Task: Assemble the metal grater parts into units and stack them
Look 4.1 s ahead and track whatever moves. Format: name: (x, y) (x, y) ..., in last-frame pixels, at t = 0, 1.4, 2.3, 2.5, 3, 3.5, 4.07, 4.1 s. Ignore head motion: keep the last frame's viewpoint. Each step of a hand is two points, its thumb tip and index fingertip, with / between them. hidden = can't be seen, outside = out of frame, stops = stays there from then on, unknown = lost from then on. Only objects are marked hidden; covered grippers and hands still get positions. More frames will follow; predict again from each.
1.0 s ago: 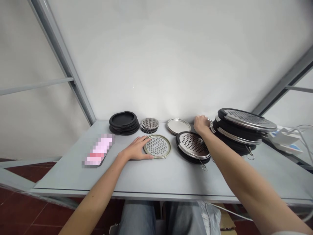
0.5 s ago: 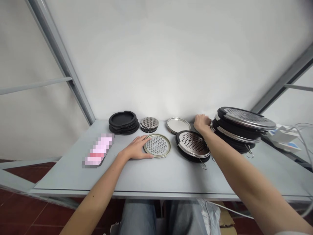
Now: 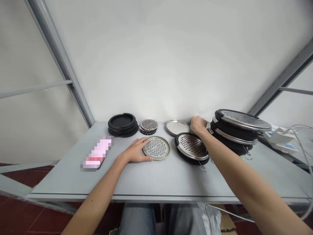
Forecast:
silver perforated metal lid: hidden (155, 131) (157, 141) (156, 141) (156, 144) stops
left hand: (152, 160)/(150, 140) (151, 147)/(138, 124) (151, 153)/(148, 132) (152, 153)/(149, 132) (151, 155)/(149, 135) stops
right hand: (193, 122)/(192, 123) (170, 127)/(168, 125) (163, 142)/(169, 143) (162, 156)/(164, 138) (163, 159)/(165, 139) stops

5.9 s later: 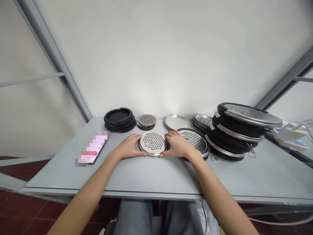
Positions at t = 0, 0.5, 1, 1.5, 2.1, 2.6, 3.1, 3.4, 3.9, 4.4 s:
silver perforated metal lid: (153, 142) (153, 143) (154, 143) (154, 143) (154, 142) (154, 134) (154, 132) (153, 134) (155, 130) (153, 132)
left hand: (147, 156)/(147, 136) (146, 157)/(144, 136) (147, 149)/(145, 137) (147, 149)/(148, 136) (150, 155)/(151, 140) (146, 141)/(147, 133) (144, 138)/(145, 130) (146, 139)/(149, 132) (146, 139)/(145, 128) (141, 136)/(145, 131)
right hand: (161, 157)/(164, 142) (159, 155)/(164, 143) (160, 155)/(161, 133) (160, 156)/(160, 140) (158, 156)/(160, 139) (162, 135)/(159, 131) (163, 135)/(160, 130) (161, 137)/(158, 128) (165, 132)/(161, 126) (160, 138)/(158, 130)

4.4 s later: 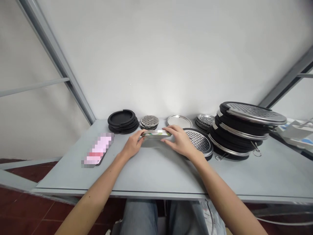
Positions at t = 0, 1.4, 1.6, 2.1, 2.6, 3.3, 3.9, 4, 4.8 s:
silver perforated metal lid: (156, 133) (157, 134) (156, 136) (153, 146) (154, 145) (148, 146) (150, 149) stops
black round plastic holder: (122, 118) (122, 118) (122, 118) (122, 118) (122, 118) (122, 118) (124, 117) (128, 117) (151, 132)
left hand: (145, 137)/(148, 131) (144, 137)/(146, 131) (146, 139)/(148, 134) (133, 129)/(132, 122) (124, 127)/(122, 121) (123, 128)/(124, 123) (120, 127)/(122, 124) (119, 127)/(122, 124) (146, 142)/(148, 134)
right hand: (163, 138)/(161, 131) (166, 140)/(165, 134) (162, 141)/(159, 135) (159, 156)/(154, 153) (162, 157)/(155, 153) (148, 154)/(146, 148) (133, 122)/(130, 121) (136, 120)/(133, 120) (151, 142)/(145, 136)

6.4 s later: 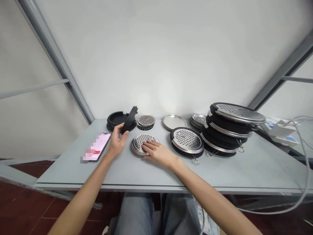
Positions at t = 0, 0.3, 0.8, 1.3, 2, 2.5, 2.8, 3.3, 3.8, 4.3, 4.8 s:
gold-rimmed perforated metal tray: hidden (149, 138) (158, 128) hidden hidden hidden hidden hidden hidden hidden hidden
silver perforated metal lid: (145, 144) (151, 136) (160, 126) (152, 138) (148, 138) (147, 140) (146, 140) (146, 141) (145, 140) (144, 139) (144, 138)
black round plastic holder: (129, 120) (120, 129) (143, 151) (139, 144) (140, 142) (141, 144) (141, 144) (141, 144) (141, 144) (140, 143) (140, 141)
left hand: (126, 132)/(124, 125) (113, 146)/(113, 139) (127, 155)/(133, 157) (135, 139)/(138, 132) (140, 140)/(142, 134) (143, 156)/(143, 135) (144, 156)/(144, 137) (141, 156)/(141, 134) (142, 155)/(141, 132) (142, 154)/(140, 130) (139, 150)/(137, 130)
right hand: (144, 158)/(141, 148) (159, 139)/(154, 133) (168, 135)/(164, 127) (155, 147)/(149, 143) (150, 151)/(146, 144) (150, 146)/(155, 135) (149, 149)/(151, 135) (149, 152)/(152, 133) (148, 151)/(150, 134) (146, 149)/(148, 133) (149, 149)/(152, 131)

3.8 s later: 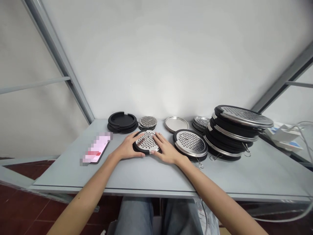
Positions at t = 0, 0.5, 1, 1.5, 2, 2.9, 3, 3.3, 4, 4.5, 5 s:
silver perforated metal lid: (148, 142) (146, 140) (146, 139) (146, 139) (146, 139) (146, 138) (146, 138) (147, 134) (147, 132) (148, 136) (149, 138)
black round plastic holder: (143, 146) (141, 144) (142, 142) (141, 142) (141, 143) (141, 143) (141, 142) (139, 139) (146, 137) (144, 140) (141, 141)
left hand: (144, 157)/(143, 133) (144, 155)/(142, 130) (141, 152)/(139, 131) (142, 151)/(139, 131) (143, 151)/(141, 131) (143, 154)/(140, 133) (143, 154)/(141, 133) (139, 142)/(142, 132) (133, 134)/(138, 130) (138, 141)/(142, 137) (140, 145)/(144, 136)
right hand: (150, 153)/(152, 135) (148, 151)/(150, 134) (152, 151)/(154, 132) (152, 150)/(154, 132) (150, 150)/(154, 132) (151, 147)/(155, 131) (153, 144)/(155, 131) (156, 141)/(157, 127) (158, 138)/(157, 132) (157, 139)/(157, 130) (159, 140)/(157, 135)

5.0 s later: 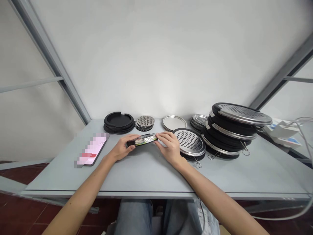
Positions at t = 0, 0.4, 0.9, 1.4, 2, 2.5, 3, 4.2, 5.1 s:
silver perforated metal lid: (145, 138) (145, 136) (146, 140) (145, 140) (146, 140) (144, 132) hidden (190, 136) (185, 133)
black round plastic holder: (137, 142) (138, 141) (138, 146) (138, 146) (138, 146) (136, 137) (141, 130) (201, 142) (185, 139)
left hand: (136, 146)/(141, 136) (138, 146)/(140, 135) (142, 154)/(142, 137) (142, 156)/(142, 138) (142, 157)/(142, 138) (136, 140)/(138, 134) (123, 128)/(135, 127) (142, 145)/(142, 144) (141, 145)/(143, 143)
right hand: (155, 140)/(153, 135) (156, 142)/(153, 131) (169, 116)/(168, 110) (179, 123)/(183, 120) (169, 127)/(175, 126) (159, 126)/(158, 123) (149, 136)/(150, 119) (204, 148)/(198, 140) (186, 140)/(178, 133)

